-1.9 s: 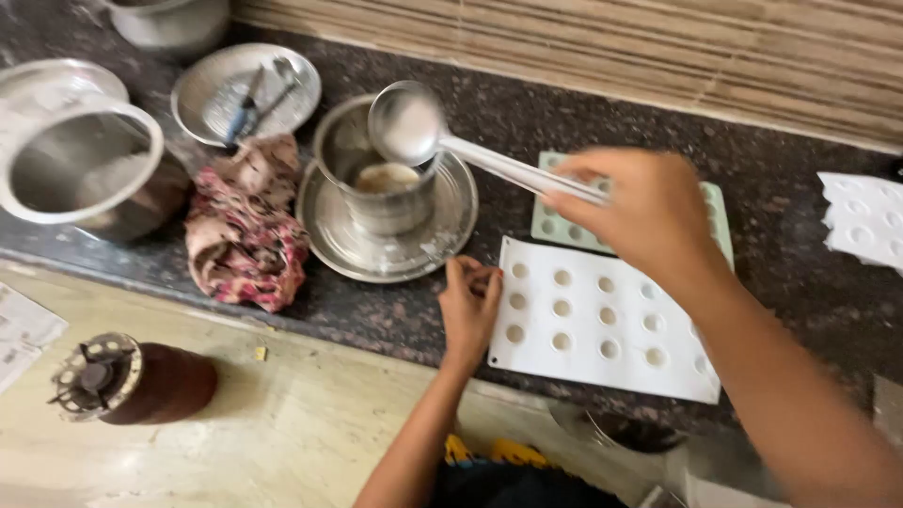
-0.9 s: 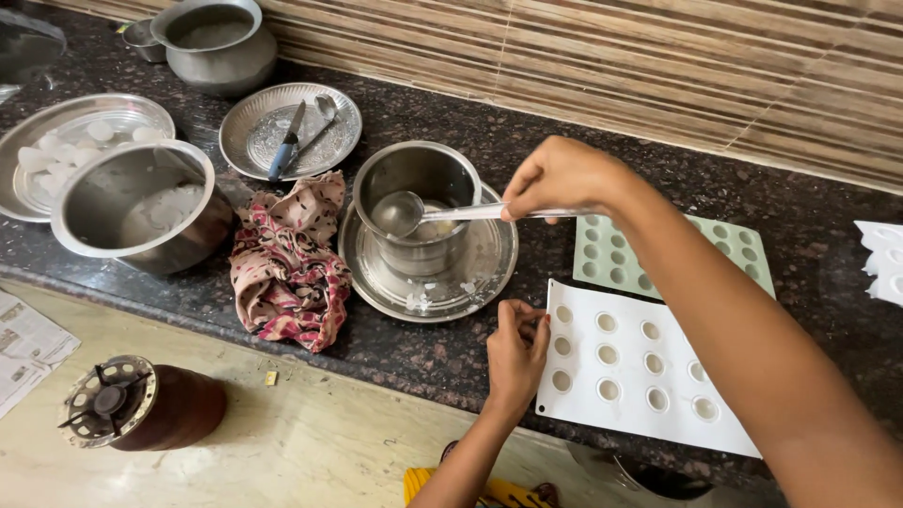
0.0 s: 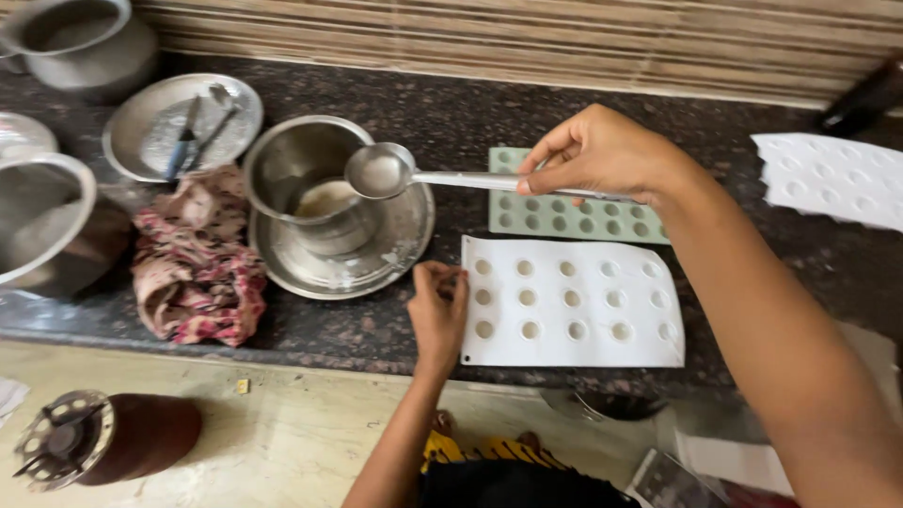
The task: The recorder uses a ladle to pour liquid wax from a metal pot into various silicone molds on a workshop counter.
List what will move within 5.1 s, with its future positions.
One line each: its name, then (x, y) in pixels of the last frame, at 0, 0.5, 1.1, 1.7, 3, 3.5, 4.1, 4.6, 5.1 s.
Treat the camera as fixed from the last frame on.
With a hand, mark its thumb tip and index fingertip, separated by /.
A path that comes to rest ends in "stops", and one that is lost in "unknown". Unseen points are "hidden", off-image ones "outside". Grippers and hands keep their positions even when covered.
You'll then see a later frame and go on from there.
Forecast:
long-handled steel ladle: (473, 181) (635, 260) (680, 327) (687, 327) (700, 329) (685, 306) (680, 305) (668, 295) (691, 298)
right hand: (523, 192)/(526, 182) (715, 311)/(711, 296) (740, 391)/(744, 371) (741, 385)/(747, 368) (744, 382)/(750, 365) (722, 351)/(725, 334) (716, 353)/(723, 338) (711, 348)/(723, 336) (726, 361)/(737, 343)

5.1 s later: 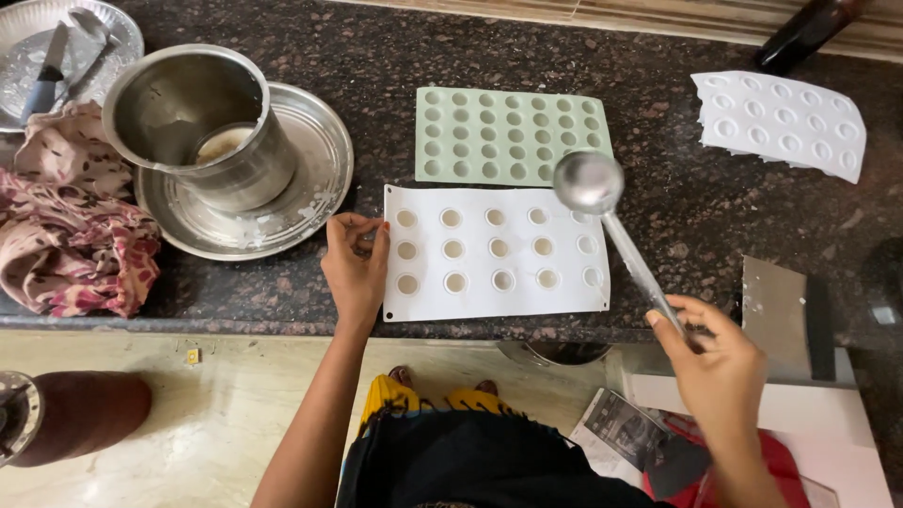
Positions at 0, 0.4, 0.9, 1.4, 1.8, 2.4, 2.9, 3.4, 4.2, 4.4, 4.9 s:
long-handled steel ladle: (628, 253) (594, 272) (572, 283) (564, 313) (626, 291) (637, 298) (610, 273) (598, 290) (575, 274) (571, 285) (568, 316)
right hand: (658, 315)/(670, 297) (641, 342)/(644, 318) (609, 348)/(616, 324) (590, 370)/(589, 352) (640, 356)/(640, 335) (656, 372)/(667, 350) (639, 344)/(652, 322) (620, 360)/(632, 338) (604, 343)/(611, 320) (604, 348)/(611, 324) (594, 381)/(597, 361)

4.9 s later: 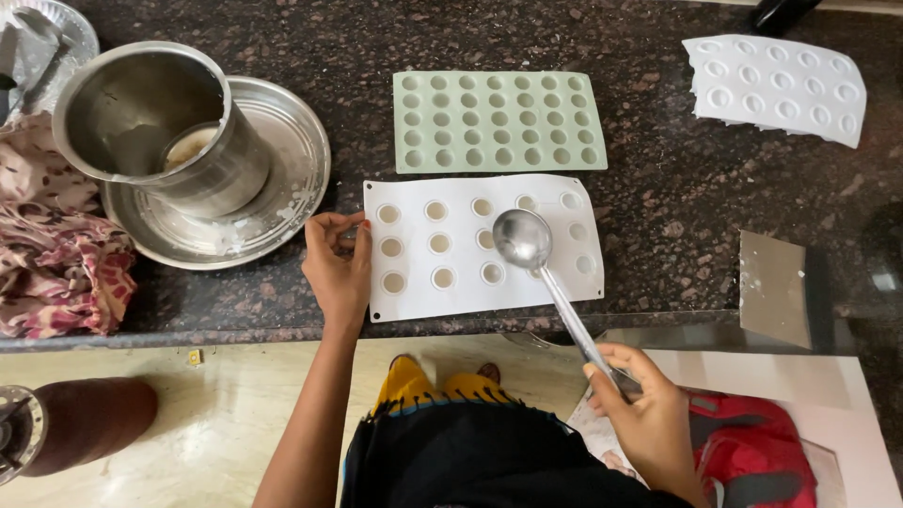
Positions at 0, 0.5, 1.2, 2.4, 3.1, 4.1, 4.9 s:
long-handled steel ladle: (563, 305) (608, 290) (624, 290) (204, 106) (224, 92) (538, 180) (603, 231)
left hand: (365, 224)/(346, 222) (365, 226)/(347, 222) (366, 226)/(348, 223) (394, 229)/(377, 219) (397, 233)/(384, 222) (373, 222)/(365, 213) (378, 220)/(368, 214)
right hand: (592, 370)/(595, 350) (624, 367)/(620, 344) (646, 360)/(658, 340) (253, 78)/(245, 62) (278, 83)/(286, 84) (610, 215)/(607, 203) (643, 278)/(647, 261)

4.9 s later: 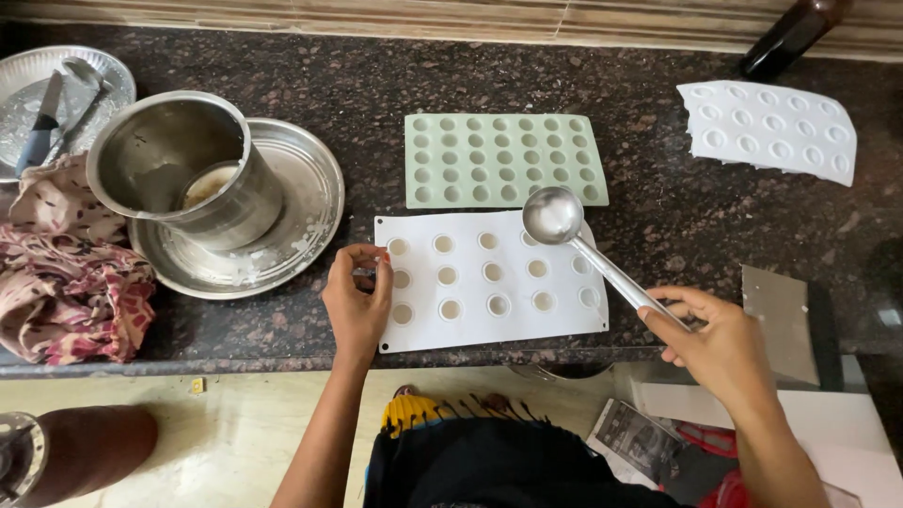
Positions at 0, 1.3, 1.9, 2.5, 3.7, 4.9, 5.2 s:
long-handled steel ladle: (604, 267) (598, 265) (635, 273) (634, 272) (708, 276) (696, 275) (704, 275)
left hand: (386, 258)/(376, 253) (381, 256)/(372, 253) (380, 256)/(371, 252) (379, 256)/(370, 252) (543, 217)/(546, 216) (546, 216)/(538, 196) (553, 200)/(545, 185)
right hand: (645, 313)/(648, 295) (635, 315)/(640, 294) (666, 320)/(666, 303) (660, 321)/(670, 305) (714, 336)/(728, 323) (706, 336)/(716, 321) (713, 340)/(723, 326)

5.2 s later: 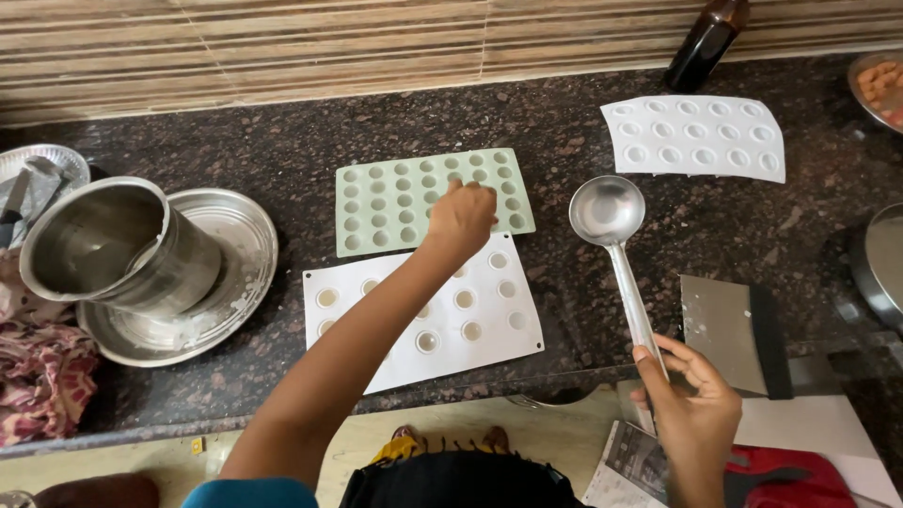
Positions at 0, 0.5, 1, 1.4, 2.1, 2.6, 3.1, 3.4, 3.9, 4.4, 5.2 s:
long-handled steel ladle: (628, 286) (595, 265) (500, 255) (271, 208) (250, 218) (237, 228) (263, 240) (273, 252) (260, 281) (277, 282) (259, 280)
straight-sided steel wax pot: (116, 250) (116, 250) (116, 250) (116, 250) (209, 244) (206, 243) (203, 251) (203, 254) (201, 257) (201, 258) (210, 264)
left hand: (492, 224)/(482, 211) (654, 373)/(643, 345) (503, 355)/(490, 323) (28, 276)/(9, 263) (94, 238)/(117, 238) (111, 233)/(118, 225) (122, 230)/(124, 212) (129, 231)/(132, 215) (138, 239)/(141, 220) (136, 243)/(140, 224) (140, 247)/(142, 230)
right hand: (640, 351)/(653, 335) (615, 326)/(625, 309) (542, 307)/(547, 285) (333, 240)/(346, 211) (292, 249)/(310, 224) (275, 259)/(297, 235) (291, 267)/(316, 249) (303, 282)/(328, 269) (290, 302)/(306, 293) (305, 304)/(321, 297) (293, 318)/(305, 295)

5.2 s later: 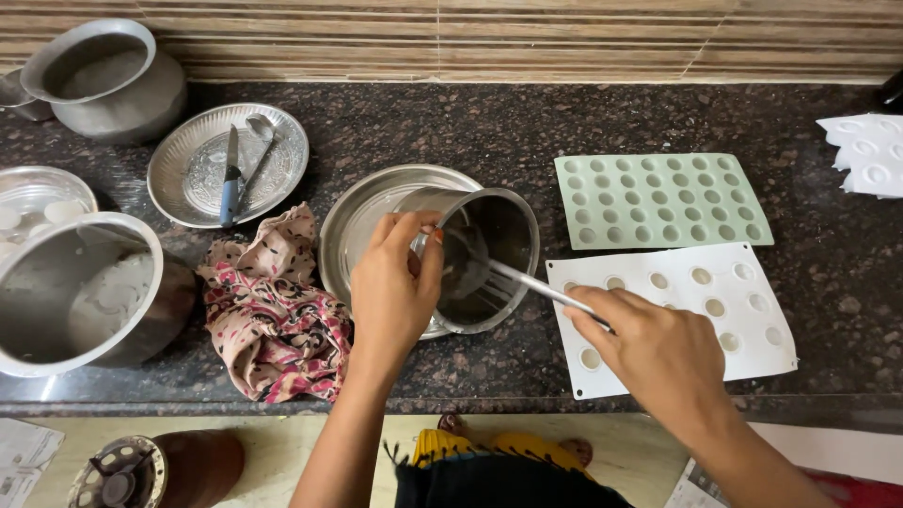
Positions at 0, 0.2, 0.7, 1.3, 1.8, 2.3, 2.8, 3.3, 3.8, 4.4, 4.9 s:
long-handled steel ladle: (522, 279) (527, 273) (520, 290) (517, 285) (513, 290) (511, 278) (512, 280) (516, 281) (517, 264) (502, 287) (503, 287)
right hand: (572, 322)/(574, 298) (576, 314)/(580, 298) (555, 313)/(564, 309) (557, 312)/(563, 309) (553, 323)/(559, 310) (556, 309)/(560, 294) (554, 310)/(560, 296) (562, 318)/(569, 306) (559, 309)/(562, 287) (541, 314)/(549, 303) (541, 316)/(549, 306)

